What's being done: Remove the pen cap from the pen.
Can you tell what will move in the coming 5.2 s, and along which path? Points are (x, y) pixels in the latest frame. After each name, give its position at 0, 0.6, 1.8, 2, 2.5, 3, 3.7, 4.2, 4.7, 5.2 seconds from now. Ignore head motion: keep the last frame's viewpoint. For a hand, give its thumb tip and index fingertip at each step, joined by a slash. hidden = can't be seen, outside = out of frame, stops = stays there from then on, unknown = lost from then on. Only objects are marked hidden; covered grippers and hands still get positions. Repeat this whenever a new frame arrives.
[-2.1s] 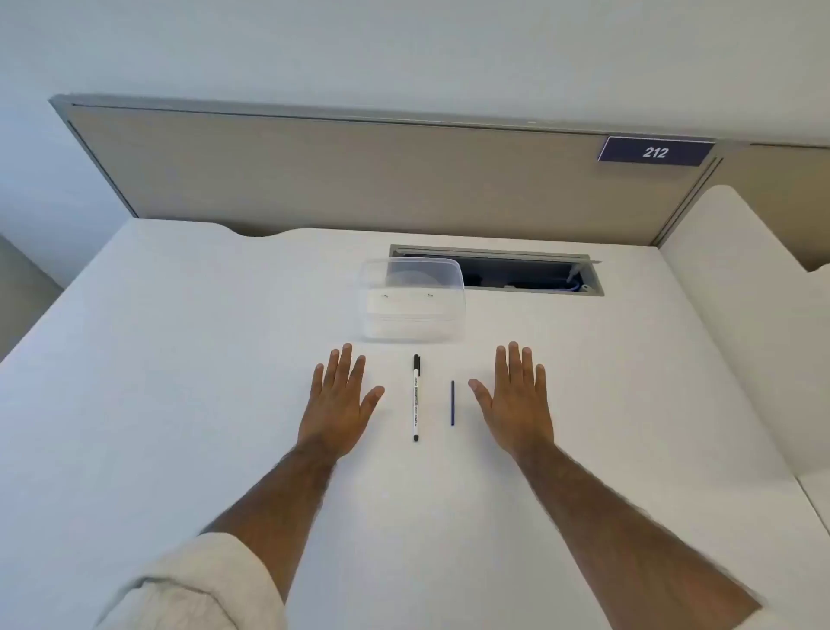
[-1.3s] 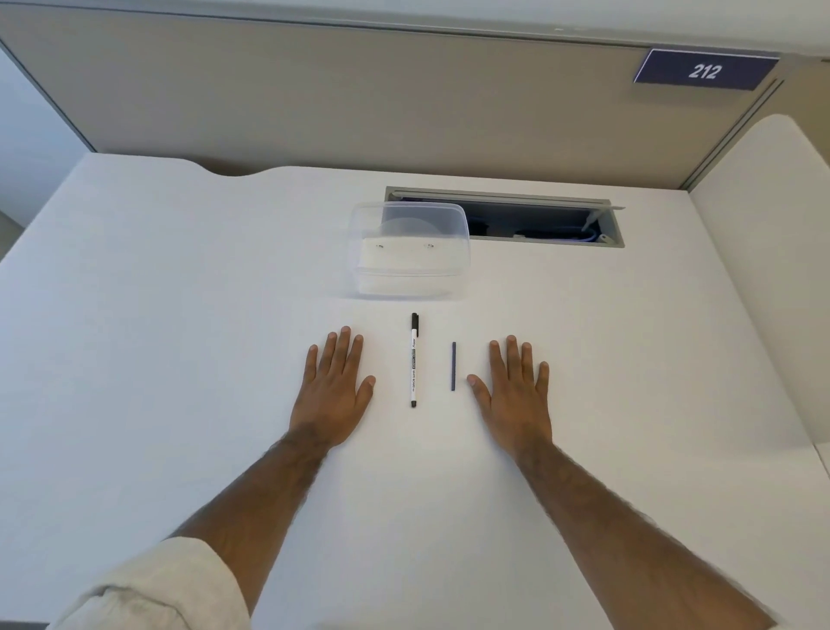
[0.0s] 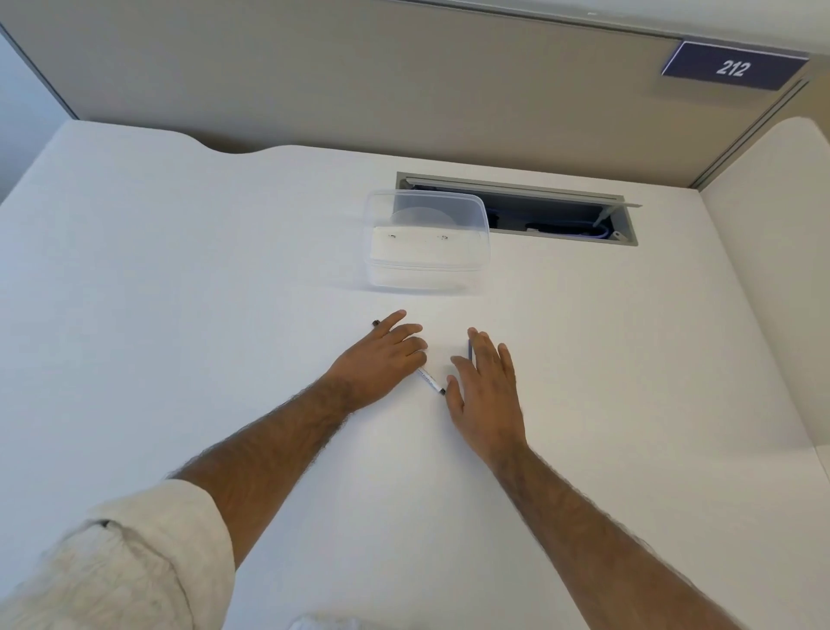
white pen with black cap: (409, 357) (369, 334) (367, 345) (364, 341) (372, 350) (371, 349) (367, 347) (366, 348) (360, 337) (358, 340)
black pen end plug: (442, 391) (417, 342) hidden hidden hidden hidden hidden hidden hidden hidden
left hand: (400, 352)/(413, 357) (369, 337)/(376, 337) (398, 339)/(391, 353) (398, 343)/(391, 351) (406, 339)/(404, 351) (405, 341)/(401, 350) (392, 348)/(408, 357) (404, 344)/(410, 352) stops
right hand: (457, 378)/(459, 365) (418, 348)/(416, 334) (438, 337)/(433, 352) (437, 339)/(432, 359) (443, 344)/(437, 363) (434, 334)/(433, 365) (426, 343)/(427, 358) (427, 334)/(438, 367) (419, 341)/(424, 358) (423, 336)/(434, 363)

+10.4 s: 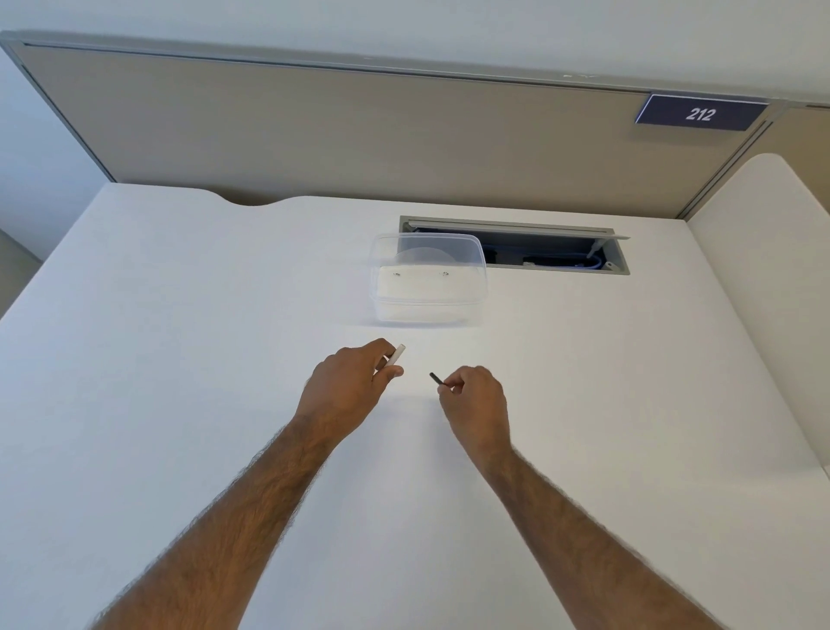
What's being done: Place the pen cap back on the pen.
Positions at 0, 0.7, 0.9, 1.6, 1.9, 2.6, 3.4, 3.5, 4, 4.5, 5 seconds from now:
white pen with black cap: (367, 375) (372, 377) (373, 378) (372, 381) (371, 381) (371, 381) (361, 361) (360, 357) (354, 349) (385, 355) (392, 361)
left hand: (396, 361)/(390, 360) (398, 361)/(393, 360) (398, 363)/(394, 362) (399, 365)/(395, 363) (398, 366)/(395, 363) (398, 366)/(396, 361) (371, 352)/(369, 373) (364, 361)/(375, 389) (354, 335)/(358, 341) (384, 355)/(386, 350) (389, 362)/(390, 371)
right hand: (448, 390)/(445, 390) (452, 387)/(451, 393) (452, 388)/(450, 394) (451, 391)/(451, 394) (448, 392)/(451, 395) (433, 382)/(447, 393) (408, 348)/(406, 351) (410, 345)/(407, 349) (389, 372)/(390, 375) (392, 365)/(393, 372) (401, 375)/(409, 382)

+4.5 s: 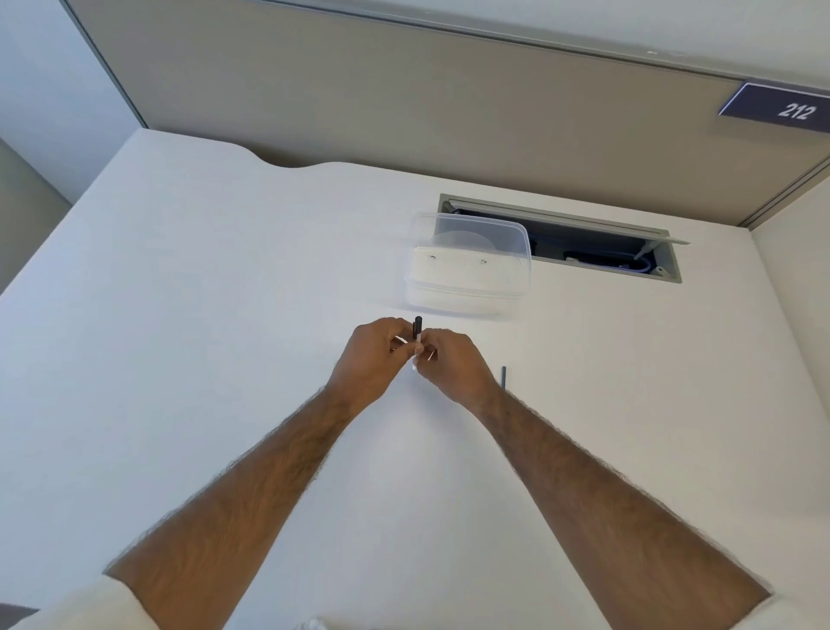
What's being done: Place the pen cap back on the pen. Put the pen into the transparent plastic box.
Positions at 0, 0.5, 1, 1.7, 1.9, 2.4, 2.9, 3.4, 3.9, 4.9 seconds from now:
white pen with black cap: (416, 344) (424, 352) (431, 350) (432, 346) (434, 343) (434, 342) (433, 350) (418, 331) (392, 309) (393, 375)
left hand: (417, 344)/(419, 340) (420, 353)/(423, 364) (429, 355)/(428, 356) (434, 349)/(429, 351) (435, 346)/(438, 340) (432, 346)/(435, 345) (430, 352)/(429, 356) (418, 327)/(418, 326) (385, 301)/(388, 296) (393, 361)/(386, 371)
right hand: (422, 355)/(423, 363) (431, 366)/(439, 375) (428, 357)/(440, 370) (430, 353)/(435, 365) (429, 352)/(433, 361) (431, 348)/(438, 360) (428, 359)/(436, 370) (431, 367)/(429, 367) (427, 382)/(426, 376) (408, 381)/(418, 381)

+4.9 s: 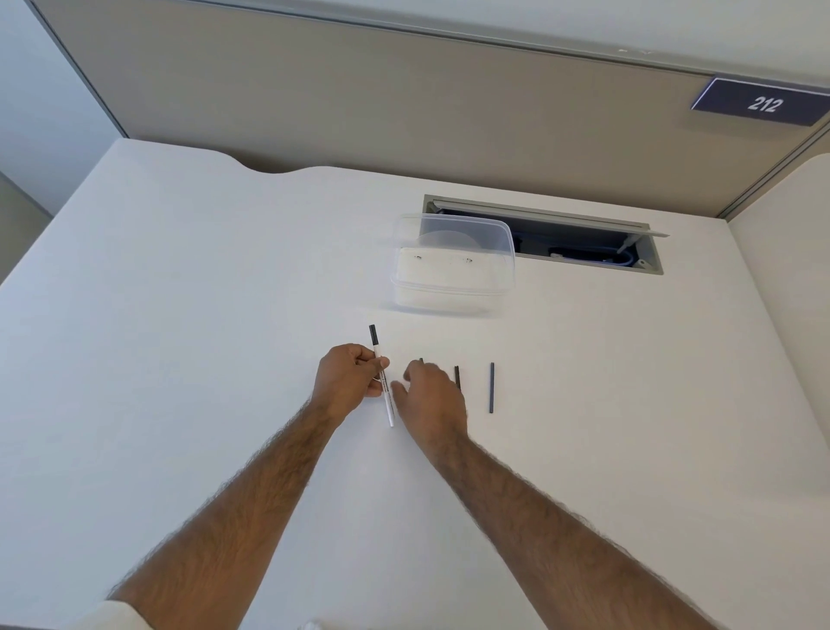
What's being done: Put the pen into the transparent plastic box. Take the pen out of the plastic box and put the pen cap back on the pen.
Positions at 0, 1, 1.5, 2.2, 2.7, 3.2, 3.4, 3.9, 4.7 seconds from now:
short dark blue ink refill: (421, 364) (423, 367) (424, 369) (420, 372) (422, 352) (438, 252) (433, 249) (428, 259) (432, 250)
left hand: (382, 362)/(375, 371) (391, 362)/(386, 369) (362, 348)/(357, 341) (365, 356)/(355, 320) (366, 355)/(355, 320) (366, 356)/(355, 321) (366, 356)/(354, 321) (366, 357)/(355, 322) (362, 377)/(362, 353)
right hand: (397, 380)/(407, 380) (392, 373)/(397, 388) (431, 373)/(433, 375) (436, 379)/(432, 379) (432, 358)/(433, 359) (453, 249)/(453, 252) (452, 241)/(449, 244) (452, 237)/(448, 241) (384, 382)/(404, 381)

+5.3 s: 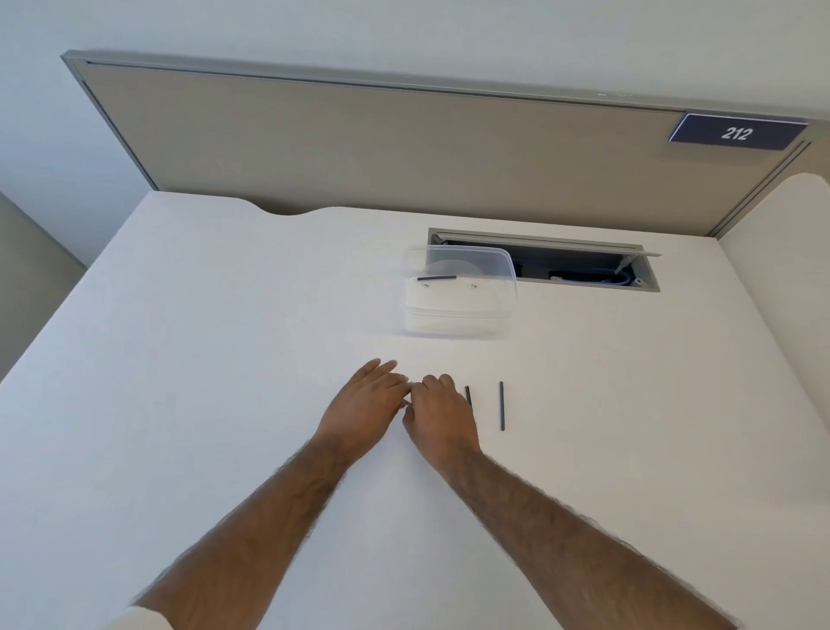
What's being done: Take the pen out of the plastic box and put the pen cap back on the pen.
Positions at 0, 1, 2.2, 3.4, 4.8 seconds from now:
white pen with black cap: (398, 403) (407, 388) (403, 380) (406, 377) (400, 373)
black pen end plug: (469, 399) (469, 399) (469, 399) (469, 399) (467, 363)
long blue ink refill: (502, 405) (501, 401) (479, 387) hidden hidden
left hand: (392, 404)/(404, 396) (416, 385)/(422, 385) (409, 377)/(416, 378) (418, 375)/(416, 376) (410, 370)/(410, 371)
right hand: (413, 406)/(415, 402) (512, 408)/(508, 406) (490, 392)/(494, 396) (455, 375)/(460, 355) (483, 374)/(479, 371)

